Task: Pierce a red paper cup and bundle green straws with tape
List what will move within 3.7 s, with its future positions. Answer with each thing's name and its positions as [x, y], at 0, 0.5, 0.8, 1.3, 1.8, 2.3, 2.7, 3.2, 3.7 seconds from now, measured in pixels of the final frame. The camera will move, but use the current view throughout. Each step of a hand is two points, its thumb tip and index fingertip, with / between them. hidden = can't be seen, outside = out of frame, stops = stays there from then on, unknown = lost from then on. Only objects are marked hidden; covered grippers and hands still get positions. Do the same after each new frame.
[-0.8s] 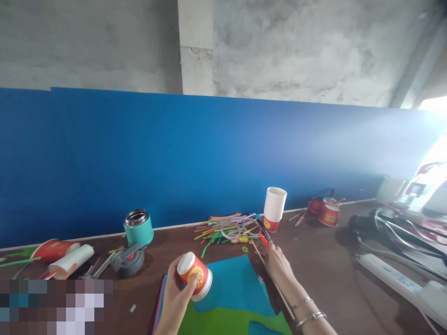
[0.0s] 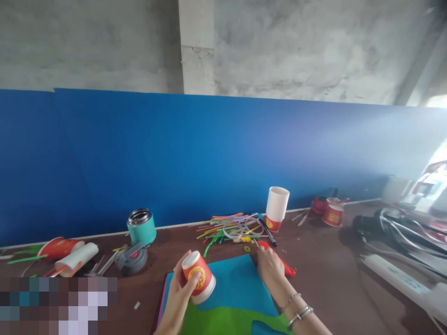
red paper cup: [199, 276] [194, 269] [193, 258] [202, 272] [198, 254] [198, 256] [199, 260] [198, 264] [196, 265]
long wooden stick: [257, 247] [256, 254] [246, 256] [219, 261] [217, 244] [217, 255] [215, 259] [286, 285] [278, 297]
yellow glue stick: [242, 239] [242, 239] [241, 238] [250, 251] stops
left hand: [199, 271]/[190, 252] [191, 266]/[189, 252] [188, 260]/[187, 254] [213, 276]/[206, 262] [200, 246]/[200, 240] [209, 252]/[199, 241] [208, 258]/[195, 239] [206, 260]/[194, 247] [203, 261]/[192, 249]
right hand: [267, 257]/[261, 254] [264, 260]/[261, 257] [261, 243]/[257, 241] [209, 260]/[215, 270] [220, 247]/[210, 238] [221, 254]/[210, 237] [220, 260]/[204, 251] [219, 264]/[202, 254] [214, 267]/[203, 261]

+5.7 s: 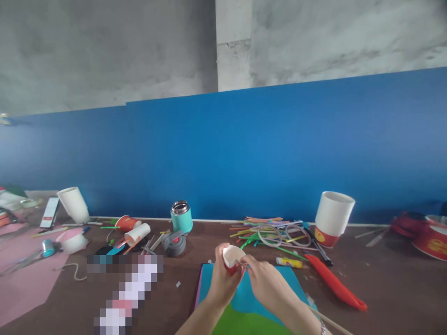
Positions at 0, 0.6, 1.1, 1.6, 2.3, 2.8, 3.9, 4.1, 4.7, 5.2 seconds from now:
long wooden stick: [325, 319] [331, 314] [332, 314] [328, 311] [324, 280] [291, 289] stops
black-handled scissors: hidden hidden hidden hidden [208, 269] [214, 274] [258, 239] [270, 259] [254, 263] [261, 264]
white marker with red cap: hidden hidden hidden hidden [222, 257] [225, 255] hidden hidden [275, 255] [275, 255]
right hand: [252, 268]/[240, 264] [253, 263]/[245, 263] [254, 263]/[245, 264] [254, 263]/[244, 263] [258, 265]/[246, 264] [268, 247]/[258, 239] [260, 248]/[250, 237] [265, 259]/[255, 232] [246, 264]/[246, 228] [248, 258]/[249, 225]

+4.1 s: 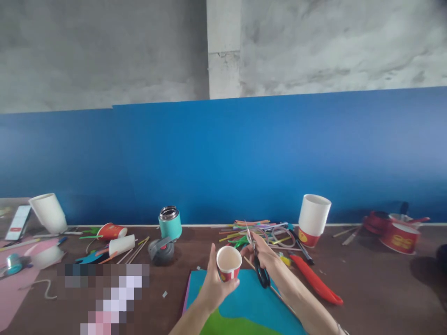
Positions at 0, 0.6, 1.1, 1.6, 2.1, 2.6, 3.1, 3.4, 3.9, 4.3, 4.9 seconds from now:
red paper cup: [228, 264] [223, 270] [222, 270] [223, 261] [217, 257] [219, 259] [217, 255] stops
black-handled scissors: [257, 262] [241, 266] [247, 266] [239, 267] [247, 277] [244, 277] [245, 273] [234, 282] [237, 281] [232, 286] [239, 277]
left hand: [235, 273]/[215, 244] [234, 286]/[233, 259] [230, 275]/[230, 261] [228, 272]/[223, 251] [216, 256]/[209, 261] [217, 254]/[216, 259] [216, 254]/[215, 259] stops
right hand: [252, 262]/[243, 235] [233, 268]/[234, 232] [235, 262]/[237, 229] [228, 273]/[227, 240] [236, 280]/[224, 247] [233, 284]/[221, 259] [238, 263]/[241, 270] [224, 290]/[220, 270] [227, 285]/[225, 270] [227, 296]/[223, 275] [227, 286]/[219, 266]

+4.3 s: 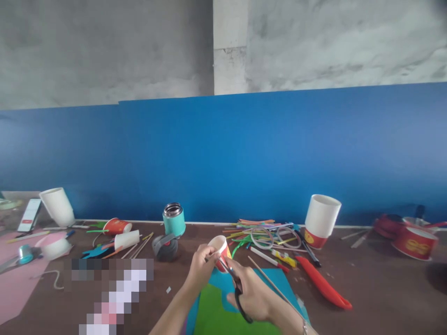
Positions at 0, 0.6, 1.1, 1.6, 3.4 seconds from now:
red paper cup: [221, 253] [221, 253] [227, 252] [218, 252] [230, 268]
long wooden stick: [269, 280] [269, 280] [269, 280] [256, 265] [264, 264]
black-handled scissors: [236, 285] [244, 276] [243, 301] [244, 307] [244, 307]
left hand: [219, 252]/[218, 259] [218, 251]/[217, 260] [223, 259]/[211, 238] [226, 260]/[217, 245] [222, 258]/[229, 259]
right hand: [231, 295]/[227, 273] [231, 285]/[223, 265] [253, 324]/[240, 279] [267, 279]/[260, 271] [240, 262]/[240, 275]

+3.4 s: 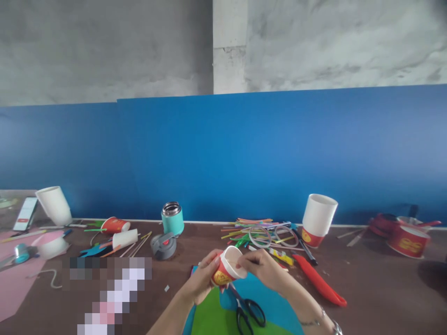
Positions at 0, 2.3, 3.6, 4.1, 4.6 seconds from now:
red paper cup: [228, 266] [212, 262] [262, 314] [239, 283] [238, 276]
long wooden stick: [262, 262] [231, 264] [275, 246] [277, 225] [254, 245]
left hand: [220, 257]/[227, 258] [220, 262]/[217, 251] outside/[272, 310] [239, 301]/[240, 264] [242, 291]/[233, 255]
right hand: [238, 261]/[239, 273] [245, 268]/[243, 272] [267, 225]/[266, 239] [270, 226]/[269, 237] [245, 260]/[249, 264]

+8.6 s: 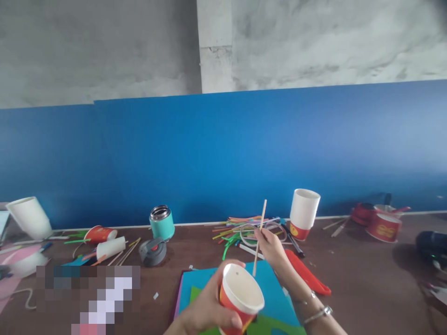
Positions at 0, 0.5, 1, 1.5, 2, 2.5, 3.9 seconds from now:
red paper cup: [240, 298] [201, 255] [206, 261] [203, 259] [196, 258] [197, 258] [203, 267]
long wooden stick: [259, 237] [258, 261] [258, 261] [267, 288] [237, 264] [233, 275] [211, 297]
black-handled scissors: [234, 306] [231, 302] [238, 264] [232, 299] stops
left hand: outside/[243, 269] [202, 248]/[206, 249] [203, 254]/[212, 252] [198, 249]/[210, 249] [183, 243]/[205, 247] [183, 245]/[205, 244] [192, 243]/[208, 252]
right hand: [254, 230]/[254, 242] [245, 308]/[227, 281] [247, 262]/[236, 239] [257, 262]/[251, 256] [247, 264]/[240, 272] [243, 276]/[238, 288] [225, 309]/[214, 309]

